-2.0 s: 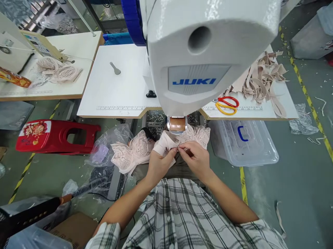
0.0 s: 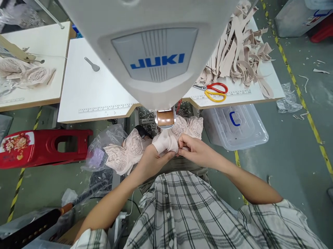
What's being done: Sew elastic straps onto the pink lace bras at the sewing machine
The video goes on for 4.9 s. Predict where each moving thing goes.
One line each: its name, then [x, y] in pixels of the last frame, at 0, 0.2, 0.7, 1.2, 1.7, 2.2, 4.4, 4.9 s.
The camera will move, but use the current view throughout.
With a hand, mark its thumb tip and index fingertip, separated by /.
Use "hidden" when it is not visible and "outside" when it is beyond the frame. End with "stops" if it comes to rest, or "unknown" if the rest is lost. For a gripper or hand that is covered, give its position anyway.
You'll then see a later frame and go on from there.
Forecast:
pink lace bra: [168, 142] [168, 141] [168, 143] [165, 140] [155, 127] [159, 125] [159, 128] [160, 129]
left hand: [174, 151]/[176, 153] [174, 150]/[176, 151] [177, 146]/[172, 151] [151, 141]/[159, 134] [164, 144]/[164, 125] [162, 135]/[168, 123] [166, 131]/[164, 123] [167, 132]/[164, 121]
right hand: [178, 150]/[181, 149] [177, 149]/[177, 148] [177, 148]/[176, 151] [178, 140]/[177, 141] [174, 118]/[181, 120] [172, 119]/[178, 121] unknown

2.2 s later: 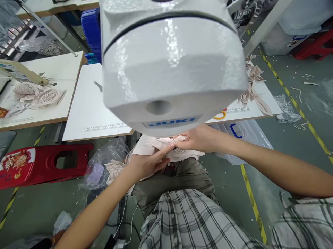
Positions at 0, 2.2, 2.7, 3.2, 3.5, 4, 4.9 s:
pink lace bra: [164, 147] [164, 149] [165, 150] [162, 149] [166, 147] [192, 165] [176, 163]
left hand: [167, 156]/[173, 145] [171, 153]/[168, 143] [172, 154]/[169, 142] [171, 153]/[168, 140] [180, 158]/[163, 140] [190, 189]/[195, 173] [174, 163]/[178, 170]

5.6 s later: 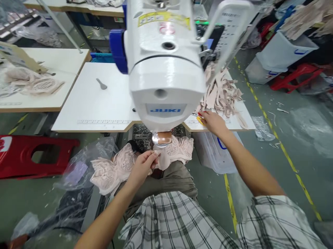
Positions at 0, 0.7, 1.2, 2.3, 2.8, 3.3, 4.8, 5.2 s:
pink lace bra: [165, 156] [157, 160] [153, 159] [157, 154] [174, 155] [160, 160] [155, 145] [156, 144]
red and yellow scissors: [200, 118] [176, 166] [183, 169] [193, 127] [201, 119] stops
left hand: [159, 152]/[156, 161] [157, 153]/[157, 161] [152, 153]/[153, 161] [153, 152]/[152, 163] [164, 160]/[164, 154] [175, 188]/[159, 151] [163, 152]/[163, 137] [161, 153]/[161, 137]
right hand: [203, 119]/[200, 114] [176, 169]/[174, 161] [184, 173]/[179, 164] [194, 134]/[192, 129] [181, 141]/[184, 147] [174, 144]/[171, 147] unknown

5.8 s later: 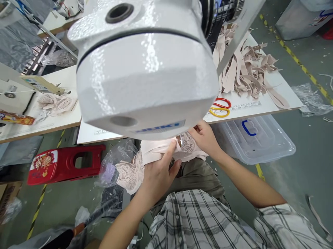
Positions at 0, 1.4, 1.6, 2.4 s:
pink lace bra: [168, 149] [188, 162] [188, 162] [193, 151]
left hand: [177, 158]/[175, 140] [152, 161]/[154, 163] [149, 165]/[152, 166] [141, 154]/[142, 155]
right hand: [185, 125]/[183, 126] [211, 161]/[207, 157] [221, 156]/[219, 153] [244, 138]/[257, 140]

